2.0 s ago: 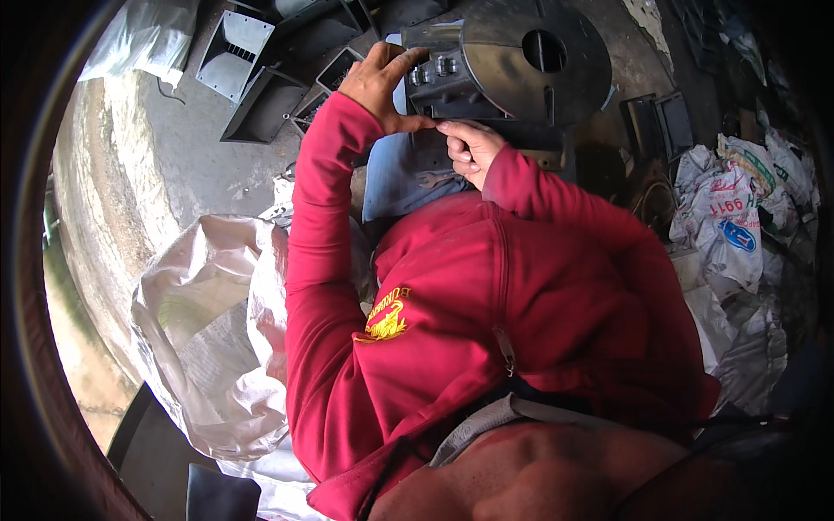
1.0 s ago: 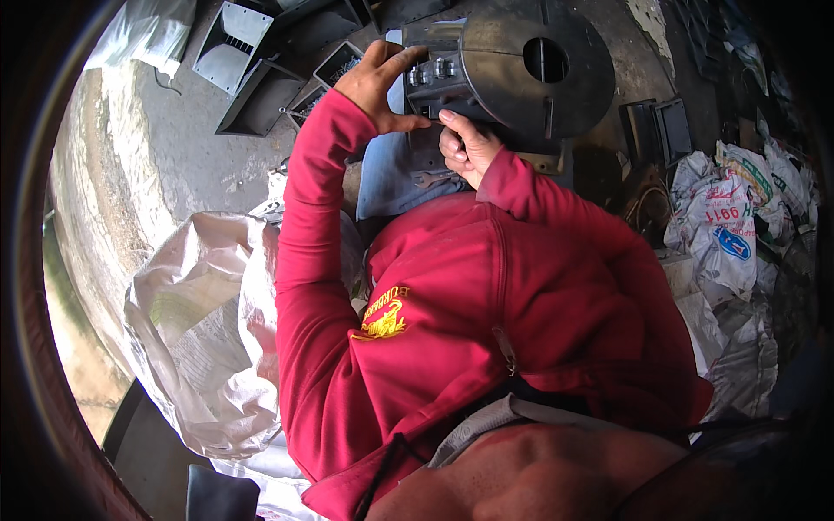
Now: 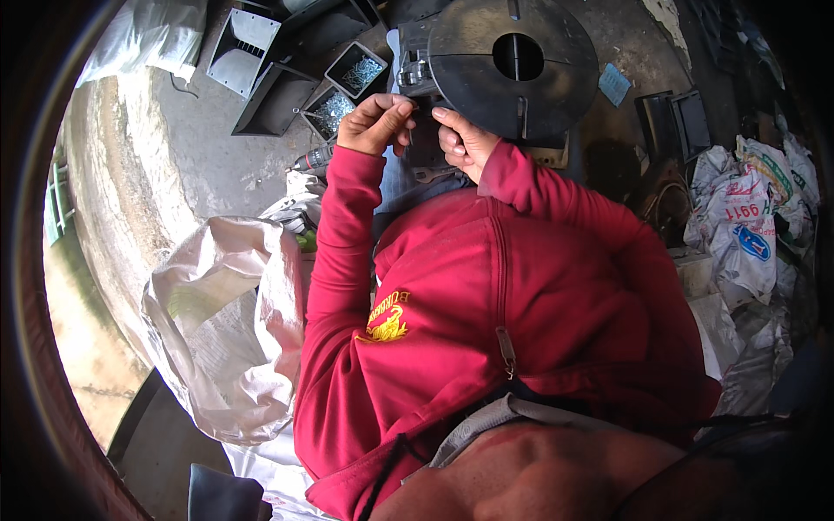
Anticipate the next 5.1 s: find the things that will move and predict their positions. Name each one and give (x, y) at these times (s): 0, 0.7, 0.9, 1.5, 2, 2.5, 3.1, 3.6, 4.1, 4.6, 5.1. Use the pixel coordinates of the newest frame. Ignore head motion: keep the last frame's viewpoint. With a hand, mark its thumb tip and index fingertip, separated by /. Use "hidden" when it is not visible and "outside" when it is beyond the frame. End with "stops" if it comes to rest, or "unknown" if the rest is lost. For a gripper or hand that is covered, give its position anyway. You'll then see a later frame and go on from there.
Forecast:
black plastic housing with round disc: (506, 70) (482, 71) (474, 69) (454, 69) (469, 63) (484, 69) (483, 72) (461, 67) (457, 67) (459, 72) (455, 65)
left hand: (401, 107)/(408, 105) (413, 114)/(407, 107) (405, 114)/(401, 106) (404, 112)/(393, 108) (408, 118)/(405, 106) (403, 110)/(399, 109) (410, 115)/(403, 108) (407, 118)/(410, 116) (407, 121)/(408, 120) (403, 120)/(399, 120) (411, 117)/(411, 116)
right hand: (436, 111)/(442, 120) (439, 111)/(439, 126) (436, 111)/(441, 131) (429, 110)/(436, 138) (432, 110)/(437, 126) (444, 105)/(432, 121) (451, 103)/(439, 125) (437, 108)/(441, 134) (433, 108)/(442, 142) (436, 109)/(446, 145) (429, 106)/(438, 134)

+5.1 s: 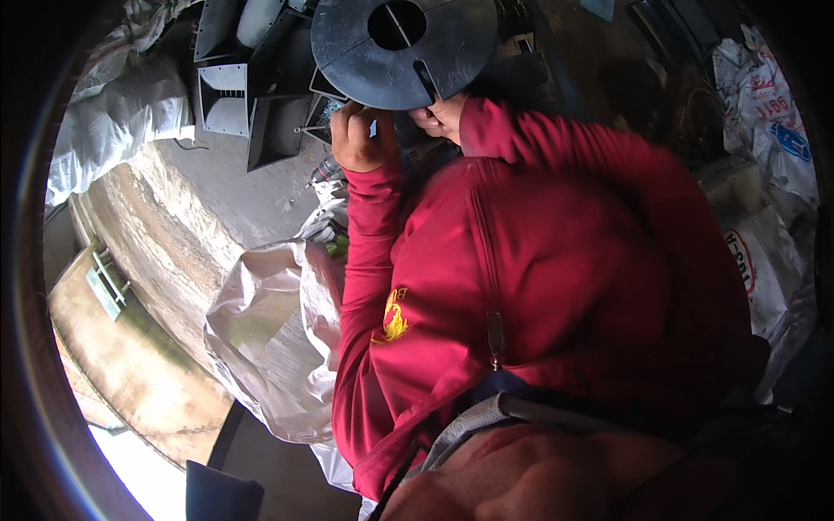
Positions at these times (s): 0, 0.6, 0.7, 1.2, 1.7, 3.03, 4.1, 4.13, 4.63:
black plastic housing with round disc: (404, 42) (434, 28) (438, 23) (442, 20) (444, 21) stops
metal wrench: hidden hidden hidden (341, 143) (372, 136) (315, 172) (355, 131) (350, 137) (377, 111)
left hand: (380, 108)/(376, 109) (436, 156)/(436, 145) (433, 157)/(434, 148) (348, 195)/(338, 178) (365, 176)/(352, 156) (356, 169)/(351, 154) (367, 157)/(349, 129) (367, 155)/(347, 127) (383, 120)/(368, 103)

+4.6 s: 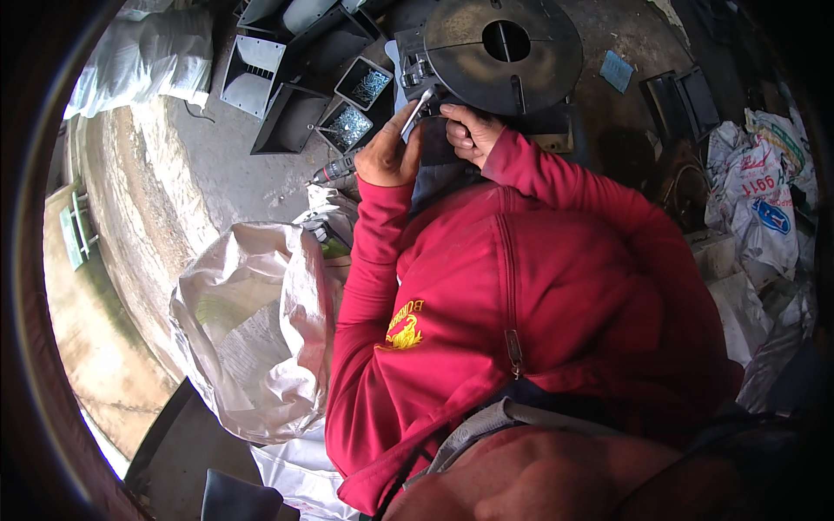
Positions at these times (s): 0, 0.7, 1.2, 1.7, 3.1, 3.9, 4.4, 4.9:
metal wrench: (413, 119) (401, 115) (408, 124) (405, 120) (399, 118) (416, 117) (391, 124) (410, 102)
left hand: (416, 128)/(408, 108) (400, 134)/(390, 121) (399, 156)/(398, 126) (398, 151)/(400, 121) (387, 150)/(389, 119) (402, 147)/(403, 114) (390, 145)/(386, 126) (432, 111)/(414, 107)

